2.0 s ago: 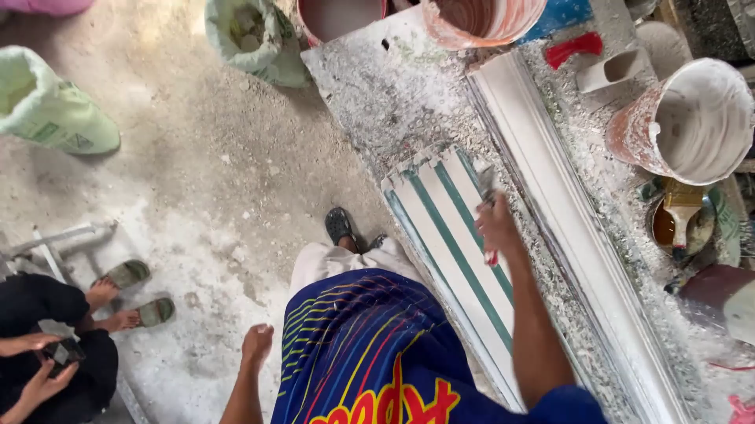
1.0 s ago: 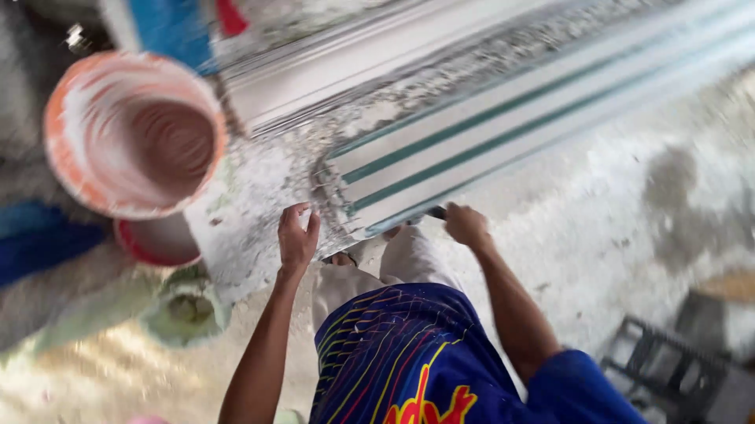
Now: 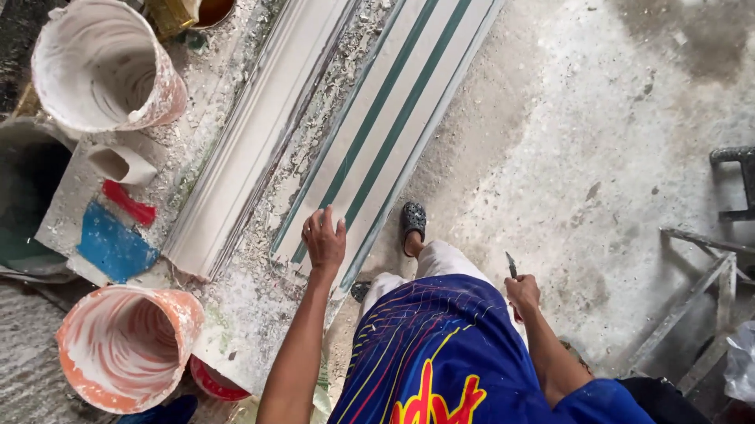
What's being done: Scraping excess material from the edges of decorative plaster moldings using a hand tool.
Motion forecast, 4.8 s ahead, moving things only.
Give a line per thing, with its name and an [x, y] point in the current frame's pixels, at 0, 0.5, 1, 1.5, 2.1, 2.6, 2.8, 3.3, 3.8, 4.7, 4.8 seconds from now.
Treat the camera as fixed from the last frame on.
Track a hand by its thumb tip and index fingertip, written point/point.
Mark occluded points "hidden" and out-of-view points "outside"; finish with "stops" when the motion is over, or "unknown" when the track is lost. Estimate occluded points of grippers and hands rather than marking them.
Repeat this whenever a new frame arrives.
metal scraper with red and black handle: [514, 274] [531, 242] [519, 235] [431, 242] [354, 309] [353, 305] [346, 310] [354, 292] [344, 300] [345, 309] [332, 299]
left hand: [342, 220]/[332, 207] [345, 170]/[343, 178] [301, 276]/[302, 281] [300, 309]/[299, 315] [328, 299]/[324, 301] [347, 270]/[345, 269] [353, 261]/[351, 262] [357, 256]/[355, 261] stops
right hand: [507, 280]/[516, 280] [526, 247]/[533, 248] [516, 241]/[519, 243] [422, 243]/[432, 233] [357, 323]/[350, 305] [356, 321]/[351, 302] [347, 323]/[338, 304] [364, 307]/[353, 293] [347, 314]/[340, 300] [350, 324]/[341, 307] [332, 313]/[323, 297]

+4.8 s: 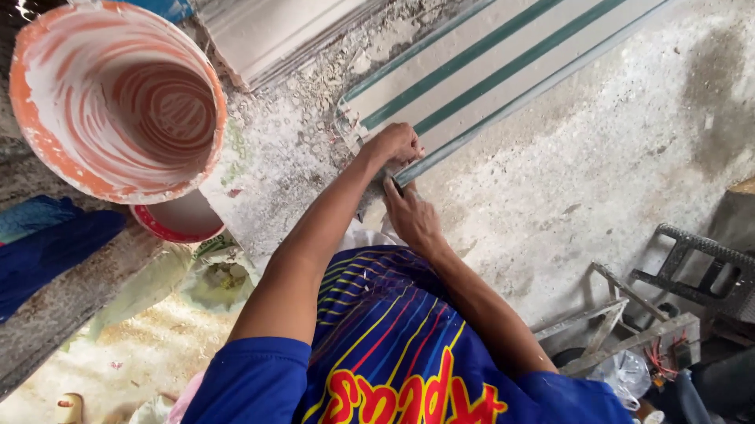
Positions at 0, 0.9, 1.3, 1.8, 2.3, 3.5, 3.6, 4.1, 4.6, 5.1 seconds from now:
metal scraper with red and black handle: [392, 184] [396, 174] [397, 166] [386, 166] [387, 160] [370, 154] [378, 166] [373, 154] [378, 137] [370, 137]
left hand: [421, 154]/[413, 162] [387, 136]/[391, 128] [362, 155]/[356, 150] [399, 138]/[392, 135] [404, 141]/[397, 138] [403, 135]/[399, 130] [401, 135]/[397, 130] [402, 133]/[396, 126] [345, 136]/[337, 124] [382, 100]/[363, 105]
right hand: [384, 198]/[382, 177] [385, 188]/[385, 165] [385, 181]/[387, 161] [376, 180]/[375, 159] [377, 176]/[378, 159] [368, 178]/[364, 155] [377, 192]/[367, 163] [365, 174]/[364, 151] [369, 150]/[372, 137] [361, 153]/[359, 135]

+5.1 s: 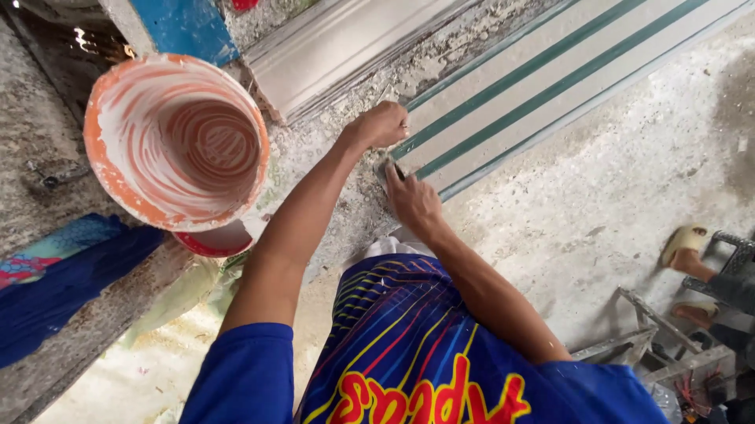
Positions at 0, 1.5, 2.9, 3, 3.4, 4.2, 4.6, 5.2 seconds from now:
metal scraper with red and black handle: [396, 171] [386, 158] [377, 152] [381, 170] [377, 177] [358, 182] [386, 230] [360, 177]
left hand: [407, 134]/[390, 139] [413, 141]/[401, 133] [404, 126]/[395, 124] [401, 128]/[390, 126] [378, 136]/[372, 135] [378, 134]/[377, 136] [381, 131]/[382, 135] [378, 137]/[385, 135]
right hand: [387, 186]/[386, 168] [377, 171]/[376, 161] [368, 169]/[367, 155] [375, 186]/[372, 171] [370, 195]/[368, 180] [359, 166]/[355, 170] [381, 244]/[386, 223] [348, 189]/[348, 179]

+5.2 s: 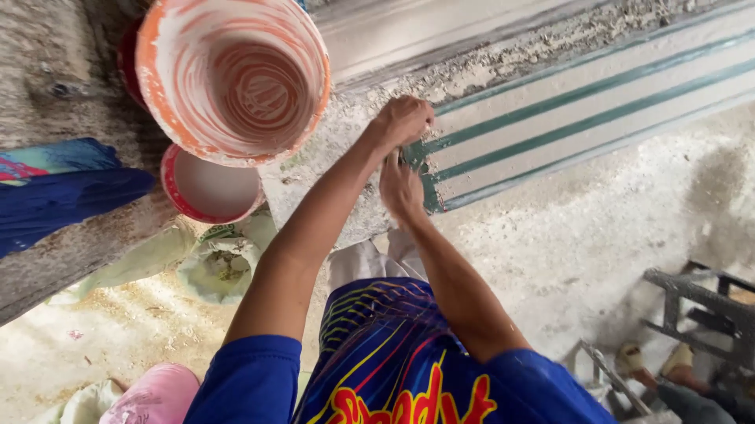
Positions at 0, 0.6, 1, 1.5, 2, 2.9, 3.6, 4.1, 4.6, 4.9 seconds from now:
metal scraper with red and black handle: [400, 158] [374, 121] [412, 200] [423, 223] [400, 244] [333, 231] [287, 268] [278, 213] [263, 265] [309, 240]
left hand: [422, 125]/[429, 125] [321, 201]/[317, 186] [292, 245]/[288, 232] [279, 313]/[271, 301] [251, 310]/[249, 296] [201, 330]/[195, 321] [236, 339]/[230, 331] [234, 336]/[228, 329] [226, 291]/[223, 281] [220, 324]/[217, 316]
right hand: [386, 166]/[386, 158] [362, 134]/[367, 132] [397, 213]/[404, 193] [409, 233]/[418, 214] [387, 253]/[395, 234] [310, 219]/[325, 228] [296, 257]/[299, 252] [273, 224]/[278, 216] [277, 274]/[273, 265] [311, 233]/[321, 249]

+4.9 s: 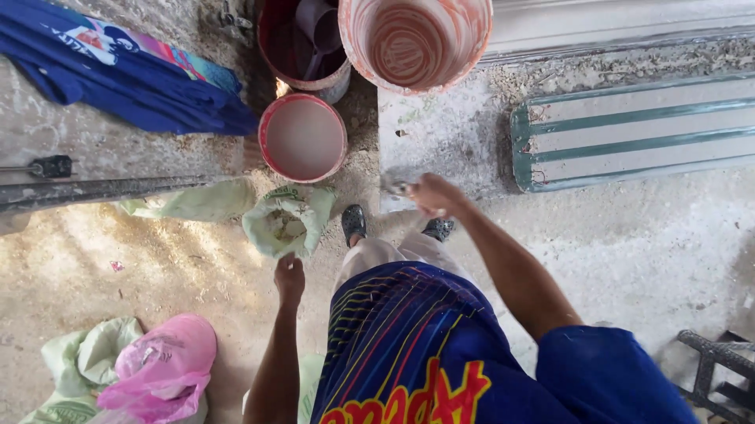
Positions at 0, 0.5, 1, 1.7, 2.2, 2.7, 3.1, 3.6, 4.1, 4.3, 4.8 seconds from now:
metal scraper with red and black handle: [407, 191] [434, 197] [519, 251] [739, 221] [642, 319] [726, 340] outside outside outside outside outside
left hand: [297, 258]/[293, 252] [304, 244]/[305, 243] [392, 156]/[393, 148] [554, 177]/[551, 177] [748, 156]/[728, 159] outside outside outside outside outside outside
right hand: [412, 184]/[415, 202] [443, 210]/[439, 199] [533, 247]/[536, 239] [749, 214]/[737, 212] [643, 318]/[628, 321] [731, 328]/[721, 345] outside outside outside outside outside

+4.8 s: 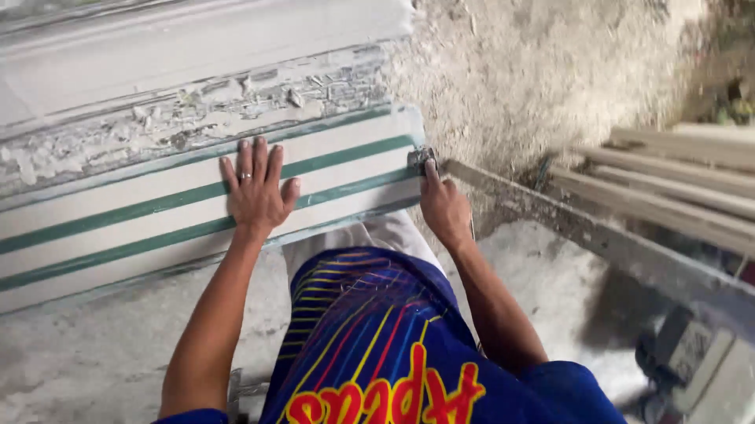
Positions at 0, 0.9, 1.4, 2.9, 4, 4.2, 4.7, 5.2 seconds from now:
metal scraper with red and black handle: [427, 165] [421, 148] [417, 136] [443, 166] [340, 118] [390, 108] [355, 123] [271, 149]
left hand: [299, 180]/[281, 145] [299, 181]/[281, 144] [300, 181]/[284, 143] [287, 166]/[259, 137] [189, 200]/[153, 222] stops
right hand: [425, 182]/[428, 164] [412, 163]/[418, 157] [413, 150]/[417, 140] [438, 159]/[437, 176] [346, 126]/[336, 107] [401, 121]/[391, 100] [364, 132]/[352, 113] [279, 157]/[267, 140]

